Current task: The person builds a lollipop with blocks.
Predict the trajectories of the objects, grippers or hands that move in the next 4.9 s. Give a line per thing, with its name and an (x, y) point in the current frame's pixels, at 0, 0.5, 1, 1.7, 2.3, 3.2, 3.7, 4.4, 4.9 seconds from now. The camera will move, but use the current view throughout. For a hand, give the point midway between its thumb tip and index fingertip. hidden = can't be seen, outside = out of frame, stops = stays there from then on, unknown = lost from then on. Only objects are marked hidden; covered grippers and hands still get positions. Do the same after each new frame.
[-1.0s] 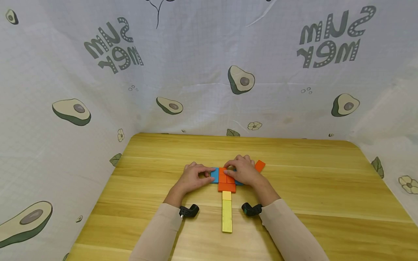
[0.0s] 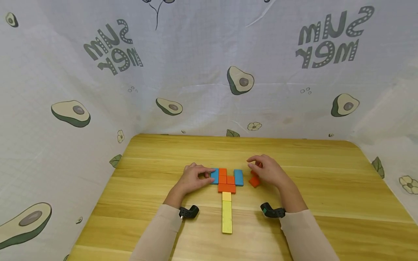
small orange square block: (255, 182) (255, 182) (255, 181) (253, 177) (231, 169) (230, 172) stops
right hand: (256, 165) (267, 183) (265, 187) (263, 183) (242, 171) (240, 173) (243, 172) (260, 165) (270, 165)

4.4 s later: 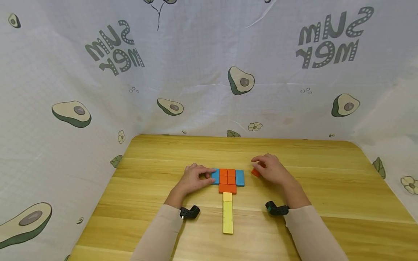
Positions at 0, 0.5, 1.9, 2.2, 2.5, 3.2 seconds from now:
orange rectangular block: (257, 170) (257, 170) (255, 163) (242, 163) (232, 163) (231, 164)
right hand: (261, 165) (271, 165) (266, 165) (254, 165) (244, 164) (242, 164)

